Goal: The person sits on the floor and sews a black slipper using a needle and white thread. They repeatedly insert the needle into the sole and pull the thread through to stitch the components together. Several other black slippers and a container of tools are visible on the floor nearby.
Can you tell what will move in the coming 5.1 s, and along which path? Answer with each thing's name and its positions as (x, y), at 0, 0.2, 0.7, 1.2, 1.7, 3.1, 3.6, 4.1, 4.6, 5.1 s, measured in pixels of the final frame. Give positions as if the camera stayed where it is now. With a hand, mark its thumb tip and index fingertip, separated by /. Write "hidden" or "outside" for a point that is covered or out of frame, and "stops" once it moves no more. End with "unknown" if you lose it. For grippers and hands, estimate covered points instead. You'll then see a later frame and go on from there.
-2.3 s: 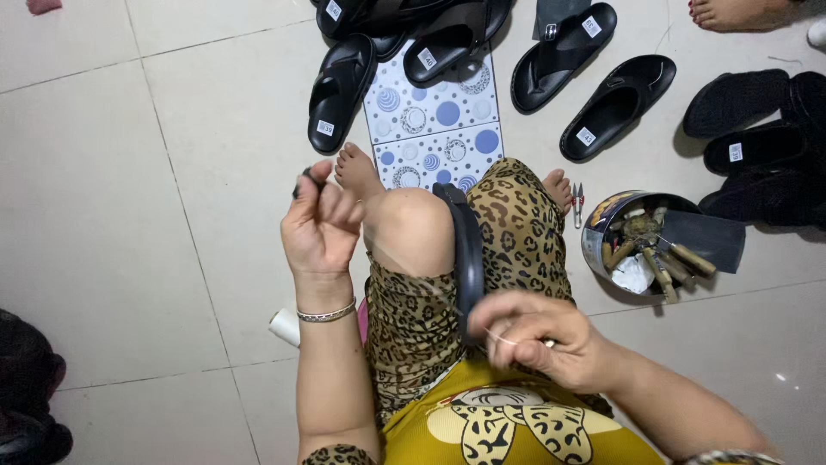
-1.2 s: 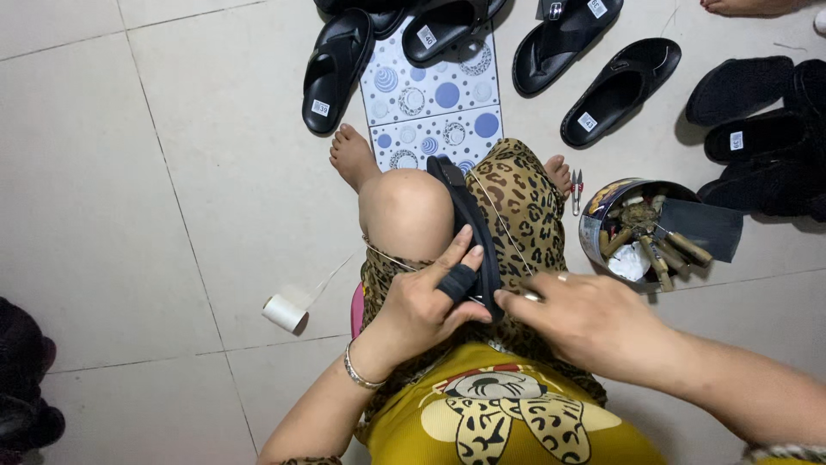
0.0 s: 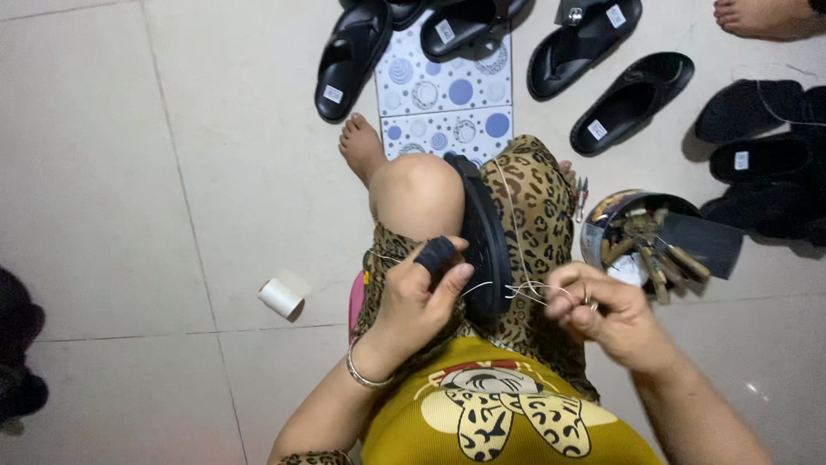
black slipper: (483, 240) (483, 240) (483, 240) (483, 240) (483, 240) (497, 242) (459, 241) (461, 251) (469, 251) (472, 251)
sewing awl needle: (587, 300) (542, 353) (745, 221) (518, 312) (648, 209) (589, 282) (595, 304) (476, 357) (694, 225) (523, 352)
white thread: (516, 289) (498, 295) (558, 272) (427, 234) (474, 288) (509, 288) (489, 297) (484, 328) (519, 291) (453, 288)
left hand: (466, 272)/(465, 254) (441, 279)/(440, 262) (475, 348)/(431, 364) (331, 153)/(352, 134) (333, 208)/(325, 216) (497, 289)/(500, 263) (478, 321)/(453, 244) (465, 351)/(442, 285) (487, 351)/(441, 312) (418, 248)/(414, 268)
right hand: (573, 324)/(552, 320) (551, 389)/(565, 393) (727, 198)/(729, 203) (510, 320)/(508, 317) (631, 225)/(656, 168) (581, 313)/(548, 283) (571, 335)/(558, 332) (495, 399)/(492, 395) (688, 212)/(690, 210) (521, 366)/(517, 365)

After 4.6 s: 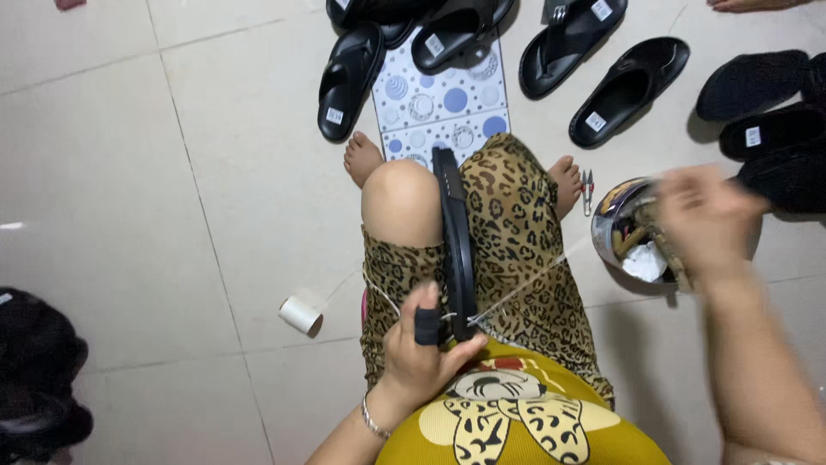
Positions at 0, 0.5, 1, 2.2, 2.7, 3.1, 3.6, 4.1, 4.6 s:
black slipper: (456, 243) (457, 242) (457, 242) (473, 236) (485, 253) (470, 241) stops
sewing awl needle: (690, 207) (519, 341) (497, 303) (504, 306) (556, 306) (563, 315) (594, 313) (609, 337) (557, 327)
white thread: (523, 287) (445, 281) (454, 317) (475, 305) (506, 311) (497, 315) (506, 303) (519, 316) (519, 306)
left hand: (485, 343)/(434, 305) (408, 245)/(406, 264) (312, 213)/(329, 226) (485, 330)/(468, 285) (490, 321)/(487, 298) (414, 326)/(417, 306) (479, 327)/(451, 281) (497, 336)/(459, 266) (503, 336)/(466, 264)
right hand: (683, 194)/(685, 191) (516, 354)/(514, 354) (491, 289)/(490, 316) (508, 316)/(493, 304) (575, 333)/(544, 304) (549, 335)/(540, 333) (557, 314)/(552, 323) (569, 371)/(559, 343) (555, 351)/(529, 338)

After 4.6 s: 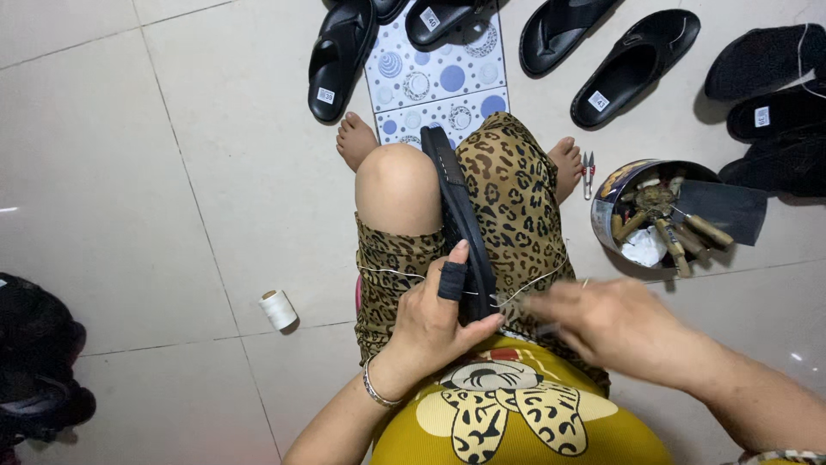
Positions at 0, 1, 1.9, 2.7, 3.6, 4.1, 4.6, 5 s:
black slipper: (462, 225) (467, 212) (467, 212) (467, 212) (467, 212) (459, 212) (458, 195) (461, 198)
sewing awl needle: (555, 314) (526, 310) (587, 192) (579, 199) (577, 221) (603, 222) (511, 290) (516, 273)
white thread: (516, 292) (441, 267) (473, 192) (469, 195) (453, 238) (520, 252) (479, 290) (479, 290)
left hand: (500, 324)/(461, 250) (325, 174)/(347, 171) (363, 119)/(389, 131) (356, 118)/(385, 129) (325, 184)/(331, 204) (504, 299)/(448, 222) (482, 301)/(465, 258) (486, 289)/(461, 237)
right hand: (552, 338)/(526, 324) (498, 308)/(491, 325) (587, 209)/(577, 223) (580, 216)/(568, 228) (557, 200)/(561, 213) (579, 216)/(573, 213) (480, 298)/(473, 246) (489, 283)/(469, 253)

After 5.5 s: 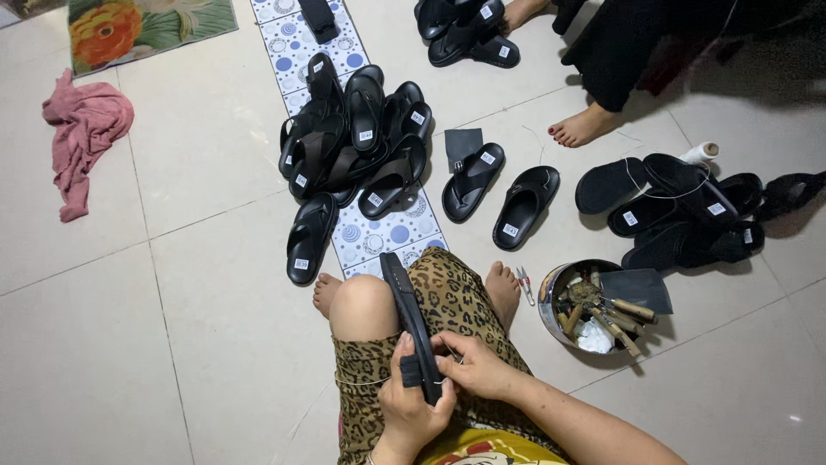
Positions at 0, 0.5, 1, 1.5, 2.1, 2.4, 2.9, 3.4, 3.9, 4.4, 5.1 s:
sewing awl needle: (454, 358) (456, 356) (457, 356) (457, 356) (456, 356) (458, 358) (457, 360) (457, 357) (459, 354) (528, 332) (456, 363)
white thread: (436, 382) (436, 382) (436, 382) (436, 382) (436, 382) (436, 382) (436, 382) (436, 382) (436, 382) (459, 362) (425, 377)
left hand: (444, 386)/(408, 348) (447, 386)/(410, 347) (446, 385)/(409, 347) (448, 386)/(410, 347) (448, 385)/(410, 347) (449, 386)/(410, 347) (449, 386)/(410, 349) (448, 385)/(411, 346) (439, 381)/(406, 336) (443, 398)/(409, 332) (434, 408)/(399, 327)
right hand: (433, 363)/(426, 359) (438, 364)/(428, 359) (438, 364)/(428, 359) (439, 364)/(428, 358) (435, 364)/(430, 359) (437, 366)/(428, 359) (436, 366)/(426, 360) (436, 365)/(427, 359) (435, 363)/(428, 361) (513, 344)/(507, 301) (478, 380)/(450, 367)

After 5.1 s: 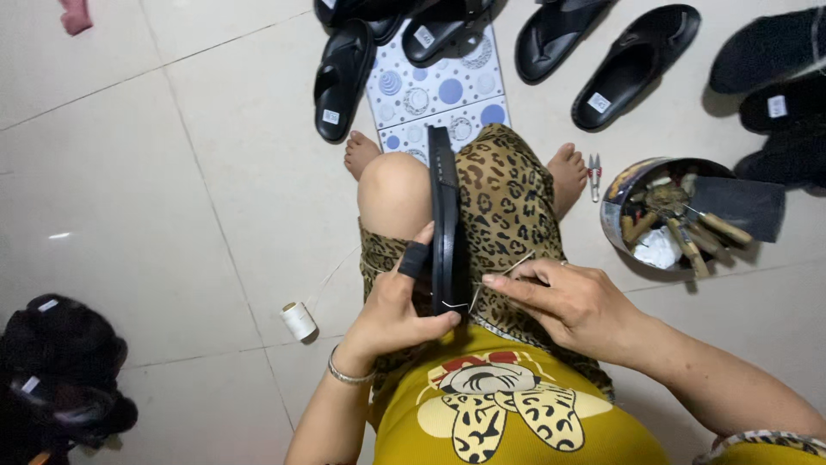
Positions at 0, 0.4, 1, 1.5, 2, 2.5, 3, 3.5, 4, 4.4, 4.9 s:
black slipper: (447, 222) (442, 224) (436, 219) (438, 237) (430, 237) (430, 237) (430, 237) (430, 237) (430, 237) (430, 237) (441, 229)
sewing awl needle: (497, 282) (503, 287) (505, 282) (511, 280) (643, 298) (563, 273) (499, 310) (755, 198) (507, 308) (613, 203) (520, 276)
white thread: (458, 305) (458, 305) (458, 305) (463, 286) (489, 273) (489, 283) (458, 309) (501, 289) (401, 254) (478, 289) (484, 278)
left hand: (461, 324)/(434, 228) (465, 324)/(439, 230) (484, 315)/(455, 236) (441, 307)/(450, 301) (449, 293)/(440, 257) (509, 324)/(497, 334) (436, 324)/(446, 317) (421, 363)/(429, 366) (289, 178)/(311, 163) (306, 213)/(313, 223) (475, 314)/(450, 292)
right hand: (518, 304)/(489, 286) (511, 311)/(467, 296) (528, 304)/(485, 287) (512, 301)/(508, 285) (640, 332)/(611, 279) (548, 298)/(545, 312) (484, 307)/(483, 306) (724, 188)/(719, 177) (471, 310)/(457, 319) (590, 201)/(594, 170) (524, 295)/(486, 275)

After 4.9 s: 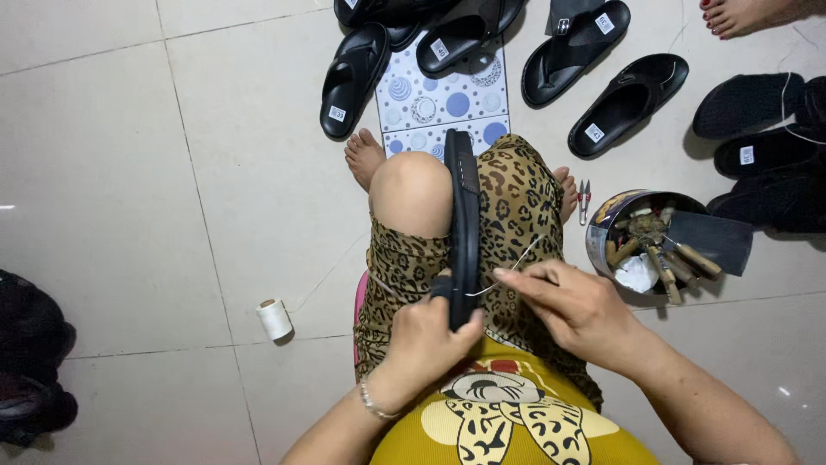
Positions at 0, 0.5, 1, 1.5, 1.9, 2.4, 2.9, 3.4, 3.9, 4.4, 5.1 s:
black slipper: (463, 229) (459, 224) (462, 214) (474, 239) (486, 244) (471, 248) (470, 238) stops
sewing awl needle: (532, 282) (495, 288) (478, 278) (499, 288) (545, 301) (562, 292) (547, 294) (566, 277) (542, 287) (625, 233) (523, 301)
white thread: (497, 282) (497, 282) (497, 282) (470, 288) (492, 301) (490, 292) (492, 290) (495, 285) (495, 285) (521, 267) (433, 259)
left hand: (481, 318)/(456, 294) (455, 323)/(429, 331) (468, 320)/(464, 308) (445, 302)/(450, 291) (480, 315)/(479, 280) (424, 353)/(432, 327) (511, 336)/(459, 266) (464, 313)/(432, 263) (445, 299)/(433, 277) (468, 334)/(427, 350) (327, 183)/(348, 177)
right hand: (532, 302)/(502, 278) (509, 323)/(463, 288) (479, 304)/(480, 303) (499, 304)/(504, 292) (546, 335)/(527, 300) (540, 302)/(532, 295) (524, 303)/(525, 311) (535, 298)/(533, 310) (537, 294)/(564, 297) (596, 228)/(590, 232) (500, 291)/(485, 311)

